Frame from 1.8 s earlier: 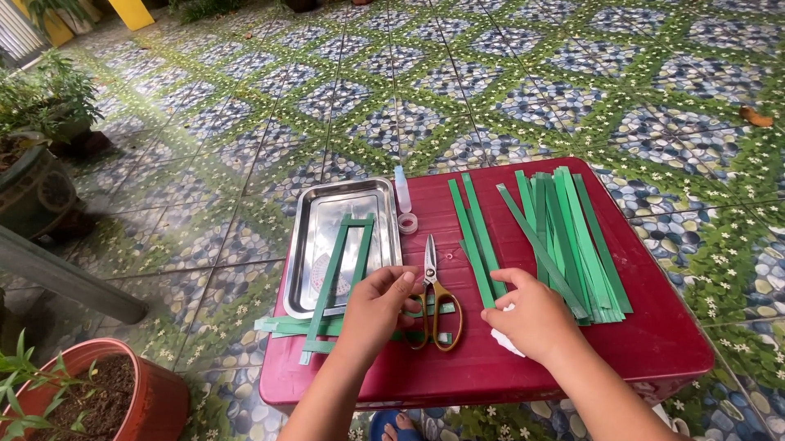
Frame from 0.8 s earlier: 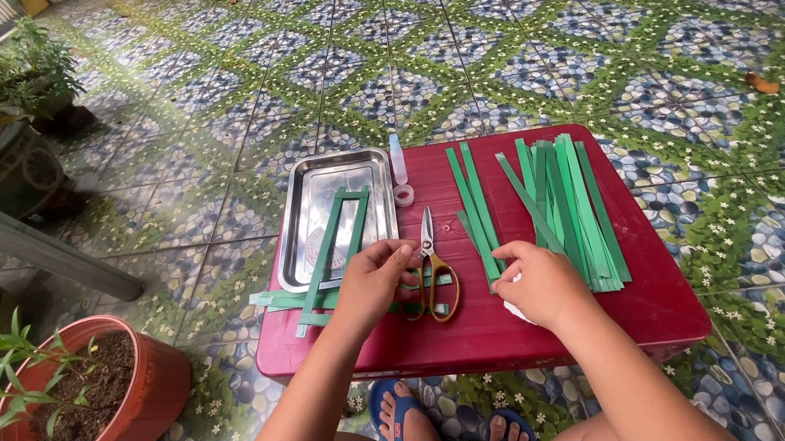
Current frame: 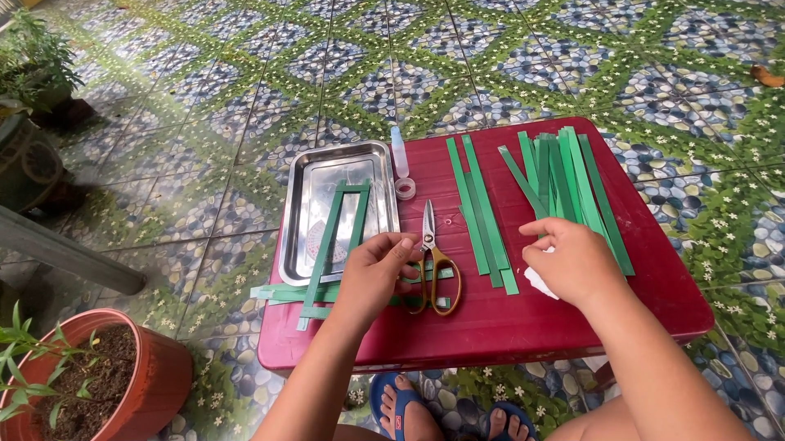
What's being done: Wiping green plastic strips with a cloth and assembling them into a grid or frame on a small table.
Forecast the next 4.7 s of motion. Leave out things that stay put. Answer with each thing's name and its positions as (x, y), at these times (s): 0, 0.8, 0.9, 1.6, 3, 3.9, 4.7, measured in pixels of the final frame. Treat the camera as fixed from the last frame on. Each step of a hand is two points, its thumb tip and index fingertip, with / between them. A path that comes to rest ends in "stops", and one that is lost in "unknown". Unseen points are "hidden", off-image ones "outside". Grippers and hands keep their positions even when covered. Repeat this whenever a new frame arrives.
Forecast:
small white cloth: (540, 281) (526, 284) (527, 284) hidden hidden hidden (514, 290)
small bunch of green strips: (480, 214) (480, 214) (480, 214) (480, 214) (487, 212) (481, 211) (471, 201)
left hand: (411, 239)/(417, 241) (407, 241)/(413, 241) (404, 242)/(410, 240) (399, 247)/(406, 243) (403, 252)/(410, 246) stops
right hand: (530, 256)/(524, 236) (519, 256)/(507, 241) (520, 256)/(510, 241) (500, 264)/(516, 256) (513, 258)/(525, 250) (502, 264)/(511, 271) (498, 258)/(498, 264)

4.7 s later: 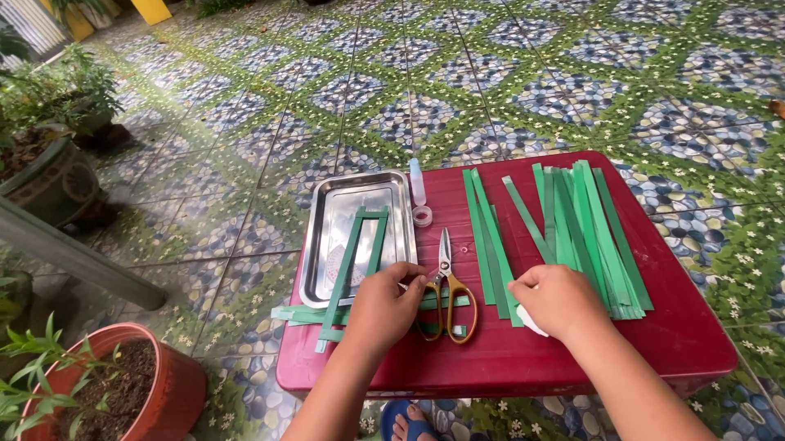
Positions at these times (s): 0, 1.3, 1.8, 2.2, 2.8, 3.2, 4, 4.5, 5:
green plastic strip frame: (356, 273) (426, 250) (476, 257) (559, 213) (538, 215) (539, 213) (521, 235) (522, 240) (548, 230)
small white cloth: (530, 320) (529, 313) (510, 337) (528, 294) (506, 286) (497, 283) (577, 242) (599, 236) (502, 281)
left hand: (418, 281)/(425, 276) (409, 266)/(409, 257) (450, 282)/(452, 271) (469, 294)/(474, 290) (467, 291)/(453, 297) (462, 287)/(450, 296) (444, 293)/(430, 298) (440, 296)/(427, 301) (453, 290)/(464, 282)
right hand: (514, 287)/(513, 294) (515, 271)/(509, 268) (474, 290)/(491, 312) (531, 244)/(518, 259) (486, 288)/(487, 266) (485, 288)/(480, 263) (570, 239)/(569, 224) (593, 230)/(595, 222) (491, 277)/(493, 266)

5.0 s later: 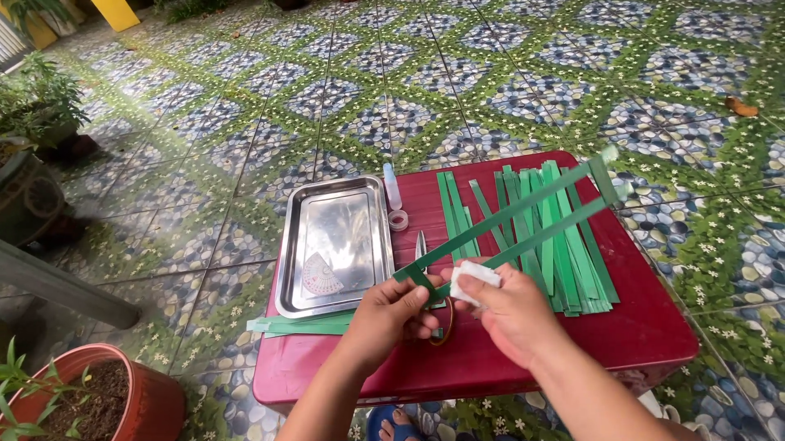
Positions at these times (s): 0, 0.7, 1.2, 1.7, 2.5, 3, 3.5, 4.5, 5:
green plastic strip frame: (515, 230) (526, 247) (488, 242) (484, 248) (488, 245) (522, 193) (546, 178) (565, 160) (563, 161)
small white cloth: (473, 282) (469, 298) (463, 302) (551, 241) (499, 276) (490, 284) (509, 258) (524, 243) (523, 243)
small glue bottle with blue cap: (391, 186) (391, 186) (391, 186) (391, 186) (391, 186) (391, 186) (391, 186) (298, 183) (307, 186)
left hand: (427, 293)/(438, 284) (421, 294)/(425, 288) (415, 275)/(410, 275) (397, 274)/(393, 272) (418, 280)/(410, 280) (406, 269)/(404, 276) (391, 223)/(371, 210) (306, 190)/(293, 187) (322, 193)/(274, 187)
right hand: (462, 279)/(464, 268) (463, 303)/(456, 295) (451, 300)/(445, 282) (551, 232)/(550, 223) (501, 251)/(496, 251) (491, 257)/(486, 253) (517, 233)/(511, 229) (534, 216)/(528, 212) (533, 217)/(527, 211)

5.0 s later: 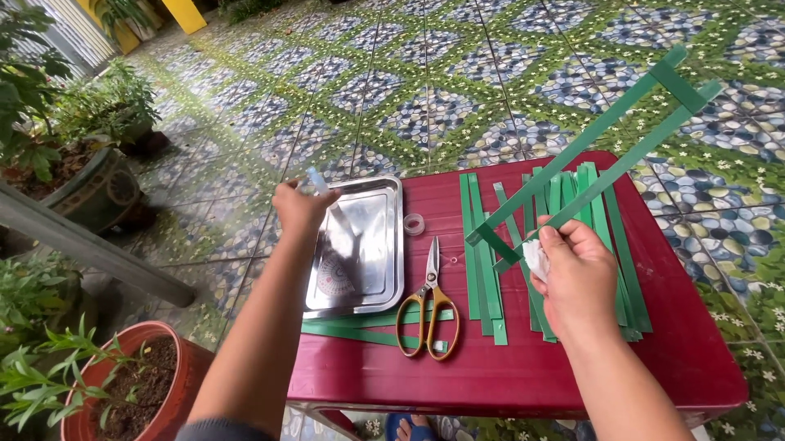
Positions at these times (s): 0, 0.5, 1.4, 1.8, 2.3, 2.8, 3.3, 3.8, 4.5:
green plastic strip frame: (584, 169) (579, 174) (563, 178) (568, 178) (564, 177) (553, 182) (523, 194) (486, 194) (595, 206)
small white cloth: (535, 258) (531, 261) (525, 265) (528, 264) (525, 266) (519, 269) (499, 282) (469, 305) (394, 277)
small tape roll: (413, 224) (416, 223) (343, 206) stops
gold-handled scissors: (430, 300) (430, 300) (431, 300) (436, 297) (371, 229) (373, 227) (366, 235) stops
left hand: (339, 195)/(296, 188) (417, 228)/(423, 216) (436, 313)/(413, 293) (446, 325)/(424, 294) (379, 249)/(359, 226) (374, 243)/(360, 227) (403, 237)/(398, 228) (465, 298)/(450, 281) (385, 278)/(391, 271)
right hand: (547, 230)/(541, 224) (543, 230)/(535, 228) (535, 236)/(527, 230) (539, 235)/(530, 229) (535, 236)/(526, 228) (528, 240)/(519, 233) (507, 251)/(498, 249) (484, 273)/(481, 272) (552, 249)/(557, 253)

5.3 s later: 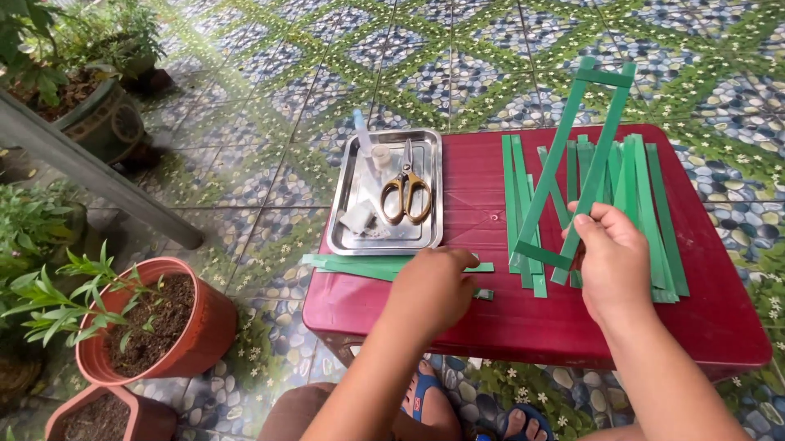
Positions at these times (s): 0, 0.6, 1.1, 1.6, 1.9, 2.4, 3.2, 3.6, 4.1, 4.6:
green plastic strip frame: (575, 169) (550, 172) (466, 240) (448, 246) (417, 254) (467, 247) (524, 204) (543, 193) (547, 196) (485, 214)
left hand: (467, 279)/(473, 262) (475, 270)/(474, 253) (453, 220)/(456, 237) (432, 215)/(450, 213) (433, 211)/(433, 238) (454, 225)/(463, 210) (471, 256)/(483, 240) (481, 291)/(481, 259) (442, 298)/(459, 291) (474, 275)/(460, 246)
right hand: (583, 217)/(572, 216) (562, 222)/(552, 225) (486, 290)/(494, 298) (491, 279)/(476, 292) (502, 263)/(485, 275) (491, 274)/(488, 282) (548, 221)/(538, 216) (568, 209)/(553, 208) (572, 210)/(558, 206) (518, 218)/(509, 213)

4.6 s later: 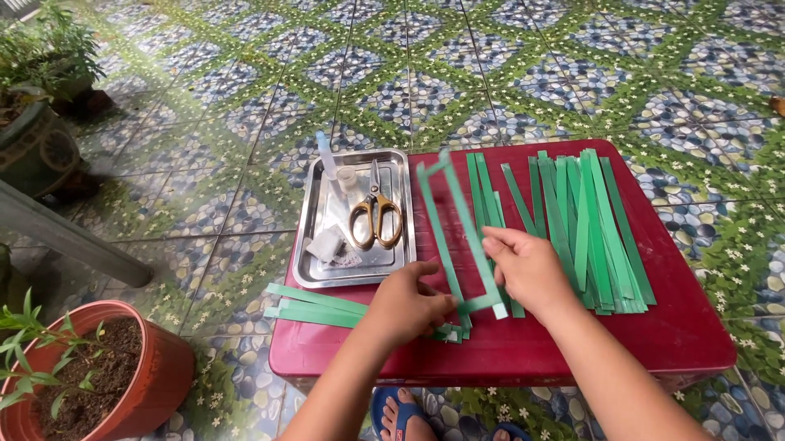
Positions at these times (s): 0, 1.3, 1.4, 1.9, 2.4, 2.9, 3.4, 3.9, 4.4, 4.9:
green plastic strip frame: (457, 239) (439, 230) stops
small bunch of green strips: (488, 220) (501, 238) (500, 238) (497, 235) (493, 228) (495, 229) (493, 226) (492, 226) (493, 228) (490, 234)
left hand: (453, 305)/(434, 272) (422, 301)/(446, 282) (445, 295)/(462, 276) (490, 319)/(501, 313) (473, 302)/(482, 293) (467, 300)/(474, 296) stops
right hand: (490, 240)/(481, 235) (522, 264)/(529, 248) (521, 267)/(528, 251) (489, 265)/(527, 257) (496, 274)/(516, 250) (506, 279)/(519, 253) (512, 279)/(521, 269) (510, 282)/(523, 274) (509, 282)/(521, 277) (509, 284)/(518, 268)

